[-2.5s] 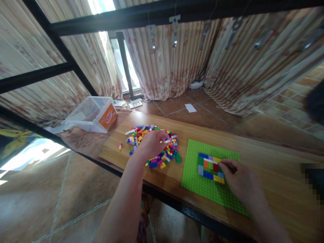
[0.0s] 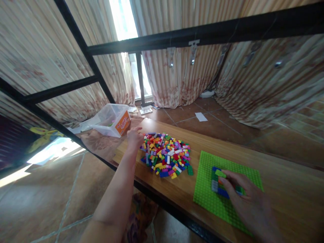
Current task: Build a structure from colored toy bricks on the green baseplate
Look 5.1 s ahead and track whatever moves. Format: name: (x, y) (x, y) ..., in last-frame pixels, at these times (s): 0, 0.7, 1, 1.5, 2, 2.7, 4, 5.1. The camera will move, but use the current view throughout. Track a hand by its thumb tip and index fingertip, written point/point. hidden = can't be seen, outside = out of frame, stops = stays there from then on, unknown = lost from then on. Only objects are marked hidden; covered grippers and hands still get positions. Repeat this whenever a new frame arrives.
lime green brick: (220, 173) (218, 173) (218, 173) (219, 172) (238, 174) (227, 184) (220, 185) (221, 180)
left hand: (140, 133)/(141, 128) (145, 139)/(148, 137) (154, 137)/(155, 137) (166, 141)/(167, 143) (167, 138)/(169, 135) (167, 137)/(169, 136) (192, 150)/(196, 150) (212, 179)/(210, 182)
right hand: (221, 179)/(220, 174) (219, 178)/(219, 172) (220, 178)/(219, 173) (220, 178)/(220, 173) (238, 179)/(237, 173) (229, 187)/(226, 184) (223, 188)/(219, 182) (223, 182)/(223, 184)

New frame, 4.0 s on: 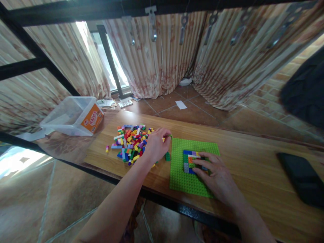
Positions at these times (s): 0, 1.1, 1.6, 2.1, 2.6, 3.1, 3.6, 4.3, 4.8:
lime green brick: hidden hidden hidden hidden hidden hidden (194, 156) (191, 162) (189, 165)
left hand: (168, 138)/(171, 138) (186, 162)/(185, 165) (186, 162)/(186, 163) (186, 163)/(186, 162) (181, 167)/(185, 164) (180, 163)/(185, 160) (188, 159)/(196, 156) (192, 163)/(197, 163) (168, 149)/(176, 147)
right hand: (195, 167)/(192, 163) (196, 163)/(196, 165) (195, 162)/(196, 165) (195, 162)/(196, 166) (200, 158)/(198, 160) (211, 154)/(209, 155) (197, 164)/(192, 160) (197, 163)/(192, 162) (191, 168)/(189, 165)

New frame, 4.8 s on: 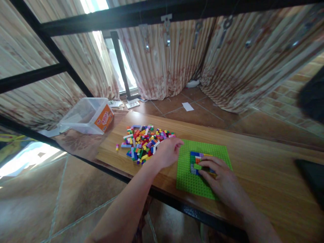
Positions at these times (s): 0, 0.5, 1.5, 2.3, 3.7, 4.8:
lime green brick: (198, 167) (202, 168) (211, 169) (207, 169) (203, 167) (203, 167)
left hand: (176, 149)/(184, 149) (161, 148)/(167, 150) (160, 146)/(164, 148) (192, 159)/(195, 160) (195, 164)/(202, 162) (190, 154)/(194, 150)

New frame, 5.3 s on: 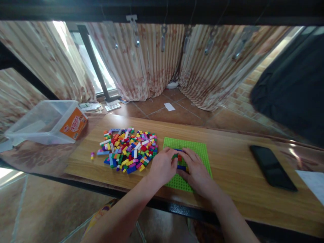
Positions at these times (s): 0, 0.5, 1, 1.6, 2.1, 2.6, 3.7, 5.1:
right hand: (179, 168)/(177, 153) (181, 168)/(177, 154) (181, 168)/(178, 154) (181, 168)/(178, 154) (181, 168)/(178, 155) (181, 168)/(178, 154) (195, 159)/(193, 154) (187, 160)/(190, 155)

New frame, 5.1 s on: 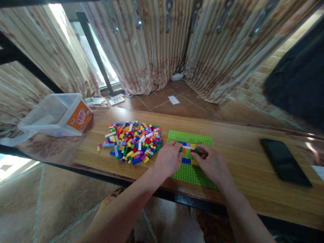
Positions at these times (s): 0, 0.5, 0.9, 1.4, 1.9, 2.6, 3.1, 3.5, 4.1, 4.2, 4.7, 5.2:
long white brick: hidden hidden hidden hidden hidden hidden hidden hidden hidden hidden (128, 129) (179, 144)
left hand: (181, 152)/(182, 149) (180, 152)/(182, 149) (180, 152)/(182, 149) (180, 152)/(181, 150) (180, 152)/(182, 150) (181, 161)/(183, 150) (180, 160)/(183, 151) (152, 135)/(156, 131) (119, 137)/(119, 138) (118, 138)/(119, 137) (126, 131)/(129, 130) (174, 143)/(179, 142)
right hand: (192, 152)/(195, 148) (187, 150)/(195, 145) (188, 151)/(194, 144) (189, 151)/(194, 144) (188, 151)/(195, 143) (188, 151)/(194, 144) (181, 157)/(184, 144) (180, 158)/(184, 144) (180, 157)/(185, 145) (180, 157)/(185, 145) (180, 157)/(184, 144) (184, 150)/(182, 146)

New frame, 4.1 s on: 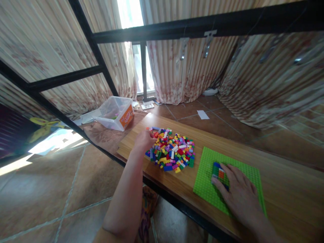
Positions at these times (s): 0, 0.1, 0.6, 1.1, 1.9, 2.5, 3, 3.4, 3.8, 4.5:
long white brick: hidden hidden (166, 135) (218, 164) (236, 166) (224, 165) (222, 165) stops
left hand: (155, 140)/(154, 140) (154, 140)/(154, 140) (164, 136)/(167, 136) (213, 161)/(218, 161) (214, 166)/(219, 157) (214, 168)/(219, 158) (214, 168)/(219, 156) (215, 168)/(220, 157) (214, 168)/(221, 159) (212, 170)/(222, 159)
right hand: (215, 178)/(220, 166) (215, 178)/(220, 166) (215, 178)/(220, 165) (225, 172)/(221, 166) (244, 171)/(239, 169) (230, 171)/(226, 169) (227, 172)/(221, 169) (225, 172)/(219, 170) stops

